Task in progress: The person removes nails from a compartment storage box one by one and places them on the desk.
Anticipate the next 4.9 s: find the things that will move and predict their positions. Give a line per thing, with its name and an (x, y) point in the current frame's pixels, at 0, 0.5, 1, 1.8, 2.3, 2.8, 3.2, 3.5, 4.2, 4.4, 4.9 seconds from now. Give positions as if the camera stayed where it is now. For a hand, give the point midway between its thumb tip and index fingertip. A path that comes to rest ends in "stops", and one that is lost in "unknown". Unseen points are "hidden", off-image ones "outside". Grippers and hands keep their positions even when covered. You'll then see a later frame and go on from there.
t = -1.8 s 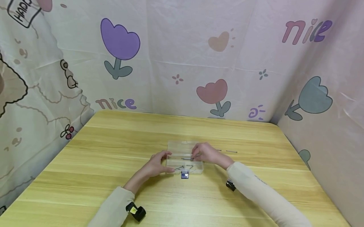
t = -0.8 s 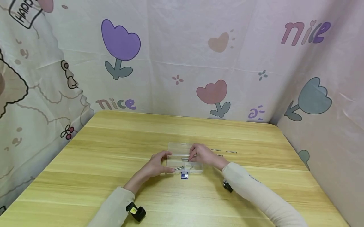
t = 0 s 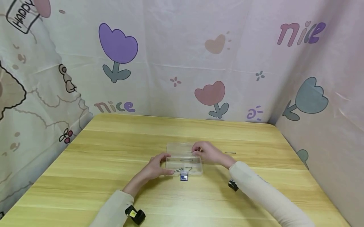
long metal nail: (191, 153) (204, 149) (220, 153) (230, 159) stops
right hand: (189, 155) (204, 151) (221, 156) (230, 161) (230, 161) (230, 161) (229, 160) (228, 154) (206, 155) (198, 156) (187, 162)

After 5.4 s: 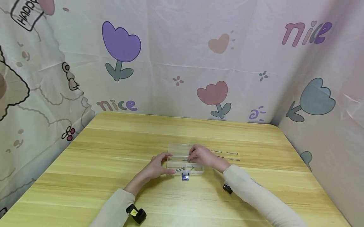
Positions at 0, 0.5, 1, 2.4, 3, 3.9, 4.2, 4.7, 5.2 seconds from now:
long metal nail: (187, 160) (187, 162) (188, 162) (202, 151) (219, 155) (233, 164) (234, 165) stops
right hand: (186, 164) (185, 164) (185, 164) (201, 153) (218, 158) (231, 166) stops

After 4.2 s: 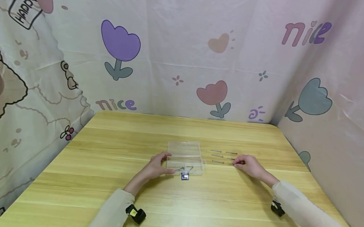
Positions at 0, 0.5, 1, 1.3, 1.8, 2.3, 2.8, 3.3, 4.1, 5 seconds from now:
short metal nail: (191, 168) (191, 168) (191, 168) (191, 168) (191, 168) (191, 168) (191, 168) (191, 167) (191, 167) (213, 148)
right hand: (231, 167) (232, 167) (232, 165) (228, 160) (207, 161) (191, 167) (189, 171) (187, 171) (186, 171) (211, 149)

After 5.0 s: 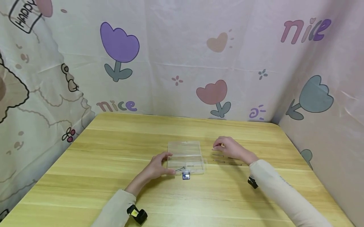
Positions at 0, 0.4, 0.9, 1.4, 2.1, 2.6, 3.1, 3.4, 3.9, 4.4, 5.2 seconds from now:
short metal nail: (213, 148) (228, 145) (240, 149) (244, 152) stops
right hand: (211, 149) (226, 146) (239, 151) (241, 155) (242, 155) (242, 154) (230, 152) (213, 157) (194, 165) (191, 172) (191, 173)

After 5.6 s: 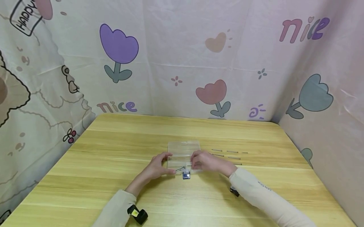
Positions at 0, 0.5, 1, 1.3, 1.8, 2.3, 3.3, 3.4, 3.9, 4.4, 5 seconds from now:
short metal nail: (193, 167) (197, 157) (206, 155) (213, 154) (228, 154) (242, 157) (247, 159) stops
right hand: (189, 171) (195, 160) (204, 157) (211, 155) (227, 156) (241, 157) (245, 162) (245, 161) (245, 162) (242, 156) (207, 163)

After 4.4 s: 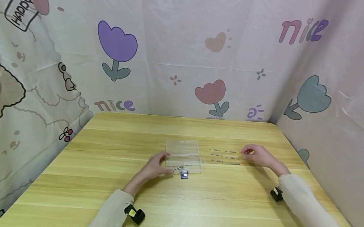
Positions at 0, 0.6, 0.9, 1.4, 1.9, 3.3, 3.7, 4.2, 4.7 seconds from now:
short metal nail: (189, 165) (189, 165) (189, 165) (189, 165) (189, 165) (189, 164) (198, 156) (223, 156) (239, 163)
right hand: (240, 157) (205, 163) (192, 165) (186, 168) (185, 170) (185, 167) (196, 158) (221, 158) (238, 164)

